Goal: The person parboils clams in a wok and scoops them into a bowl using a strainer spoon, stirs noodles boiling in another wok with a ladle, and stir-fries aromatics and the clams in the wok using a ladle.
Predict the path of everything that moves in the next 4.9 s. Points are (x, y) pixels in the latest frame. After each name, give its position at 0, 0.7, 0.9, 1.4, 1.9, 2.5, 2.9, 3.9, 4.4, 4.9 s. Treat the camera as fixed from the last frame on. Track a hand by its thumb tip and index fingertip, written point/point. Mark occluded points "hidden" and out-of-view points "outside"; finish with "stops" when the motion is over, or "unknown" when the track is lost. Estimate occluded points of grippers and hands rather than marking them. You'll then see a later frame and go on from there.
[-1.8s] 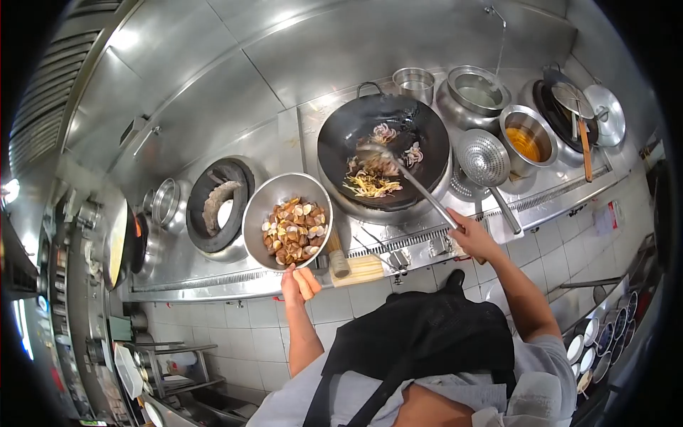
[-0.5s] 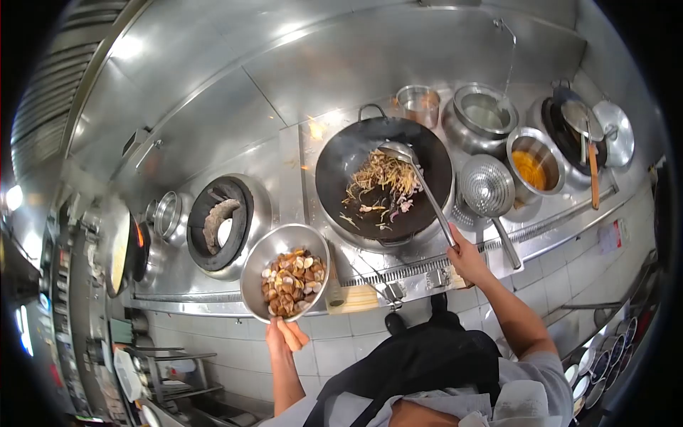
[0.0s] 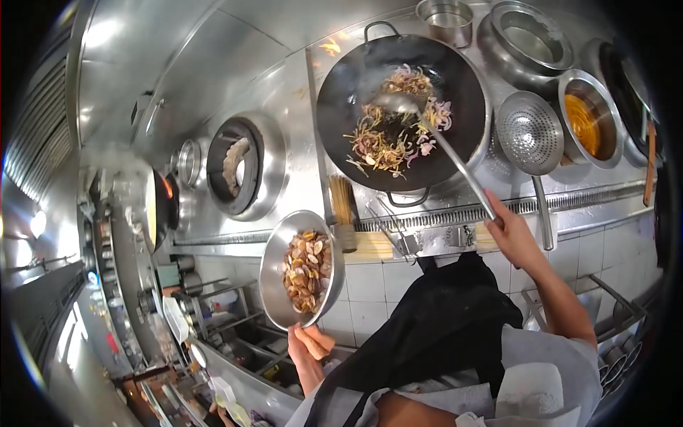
long-handled steel ladle: (446, 147) (487, 116) (495, 121) (502, 103) (446, 159) (452, 177) stops
large steel mixing bowl: (301, 269) (295, 148) (316, 103) (277, 18) (275, 315) outside stops
orange cloth: (316, 342) (230, 229) (236, 151) (143, 105) (329, 361) (320, 421) (334, 401) (381, 361) (429, 299) (443, 309)
pile of clams: (306, 270) (308, 152) (356, 122) (402, 126) stops
sliced ginger and onion aromatics: (397, 126) (486, 86) (486, 86) hidden hidden hidden hidden hidden hidden hidden
left hand: (294, 324)/(301, 323) (229, 185)/(231, 190) (257, 109)/(244, 115) (205, 72)/(198, 67) (299, 356)/(304, 350) outside/(316, 424) (318, 398)/(326, 397) (364, 348)/(376, 343) (395, 290)/(410, 277) (427, 309)/(435, 293)
right hand: (489, 228)/(488, 194) (529, 213)/(528, 178) (533, 217)/(533, 182) (541, 215)/(544, 179) (485, 201)/(490, 181) (410, 325)/(408, 314) (436, 306)/(439, 299) (447, 292)/(445, 279) (426, 309)/(425, 292) (450, 313)/(448, 296)

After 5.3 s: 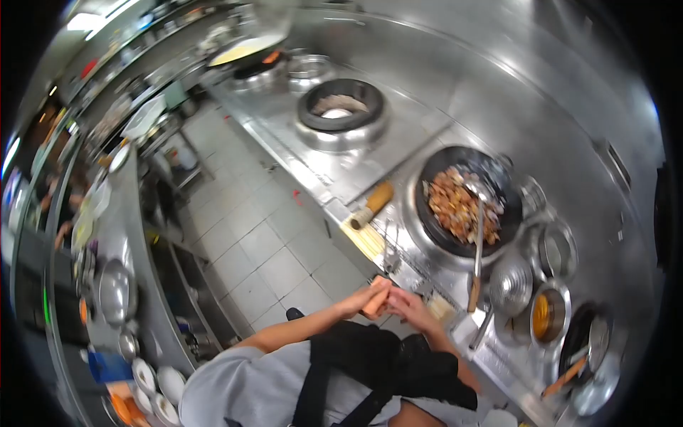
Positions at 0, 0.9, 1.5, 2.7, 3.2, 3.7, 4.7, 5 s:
long-handled steel ladle: (479, 240) (494, 237) (455, 268) (466, 258) (466, 272) (460, 284) (464, 262) (461, 273)
orange cloth: (377, 298) (418, 232) (424, 244) (403, 262) (436, 233) (421, 247) (418, 265) (428, 249)
black two-handled wok: (468, 202) (468, 202) (461, 203) (455, 210) (469, 201) (460, 206) (456, 208) (461, 203)
pile of clams: (461, 206) (461, 206) (454, 213) (468, 192) (466, 199) (460, 205) (470, 198) (461, 205)
left hand: (384, 283)/(390, 298) (428, 220)/(426, 230) (429, 234)/(429, 234) (415, 242)/(415, 248) (443, 226)/(443, 229) (433, 233)/(429, 234) (427, 243)/(427, 251) (436, 234)/(432, 237)
right hand: (394, 299)/(390, 288) (461, 284)/(470, 278) (434, 333)/(452, 317) (460, 317)/(472, 297) (455, 324)/(470, 307) (460, 337)/(473, 316) (469, 316)/(478, 297) (464, 340)/(476, 320)

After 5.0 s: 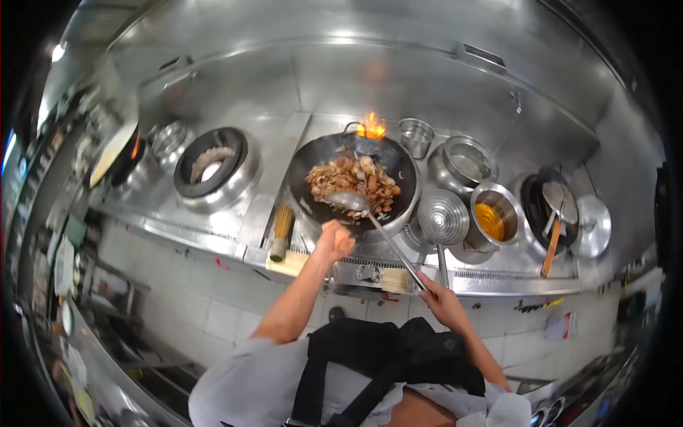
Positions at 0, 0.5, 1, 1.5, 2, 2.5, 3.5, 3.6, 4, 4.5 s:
long-handled steel ladle: (387, 239) (382, 224) (382, 224) (382, 224) (380, 217) (292, 120) (158, 145) (155, 136) (124, 133) (94, 165)
orange cloth: (343, 240) (314, 317) (283, 411) (252, 403) (224, 371) (191, 359) (121, 315) (115, 312) (101, 285) (102, 272)
left hand: (341, 224)/(340, 228) (320, 309)/(323, 314) (293, 403)/(293, 409) (260, 395)/(257, 403) (229, 364)/(228, 370) (193, 345)/(197, 352) (116, 315)/(121, 315) (109, 310)/(114, 310) (98, 279)/(102, 281) (100, 268)/(101, 267)
right hand: (422, 292)/(420, 270) (379, 316)/(370, 302) (385, 313)/(386, 300) (390, 309)/(392, 307) (369, 263)/(372, 270) (245, 165)/(248, 161) (146, 149)/(146, 150) (141, 151)/(141, 152) (112, 152)/(114, 145) (92, 168)/(92, 163)

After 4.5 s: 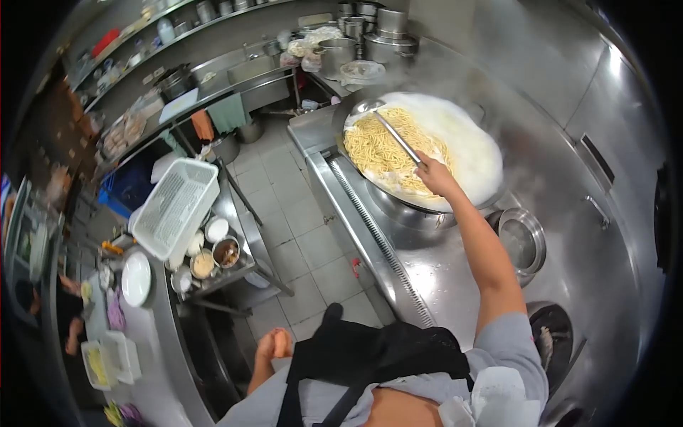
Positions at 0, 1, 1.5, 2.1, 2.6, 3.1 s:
long-handled steel ladle: (397, 137) (455, 223) (481, 216) (442, 200) (437, 202) (450, 215)
orange cloth: (282, 344) (294, 287) (279, 304) (284, 301) (283, 298) (282, 294)
yellow noodles: (393, 152) (403, 149) (397, 156) (413, 159) (410, 151) (419, 151)
left hand: (278, 330)/(284, 331) (310, 280)/(309, 285) (293, 300)/(292, 306) (299, 293)/(296, 297) stops
right hand: (419, 170)/(419, 151) (481, 268)/(484, 241) (490, 262)/(498, 242) (437, 244)/(449, 229) (437, 267)/(449, 245) (449, 277)/(460, 263)

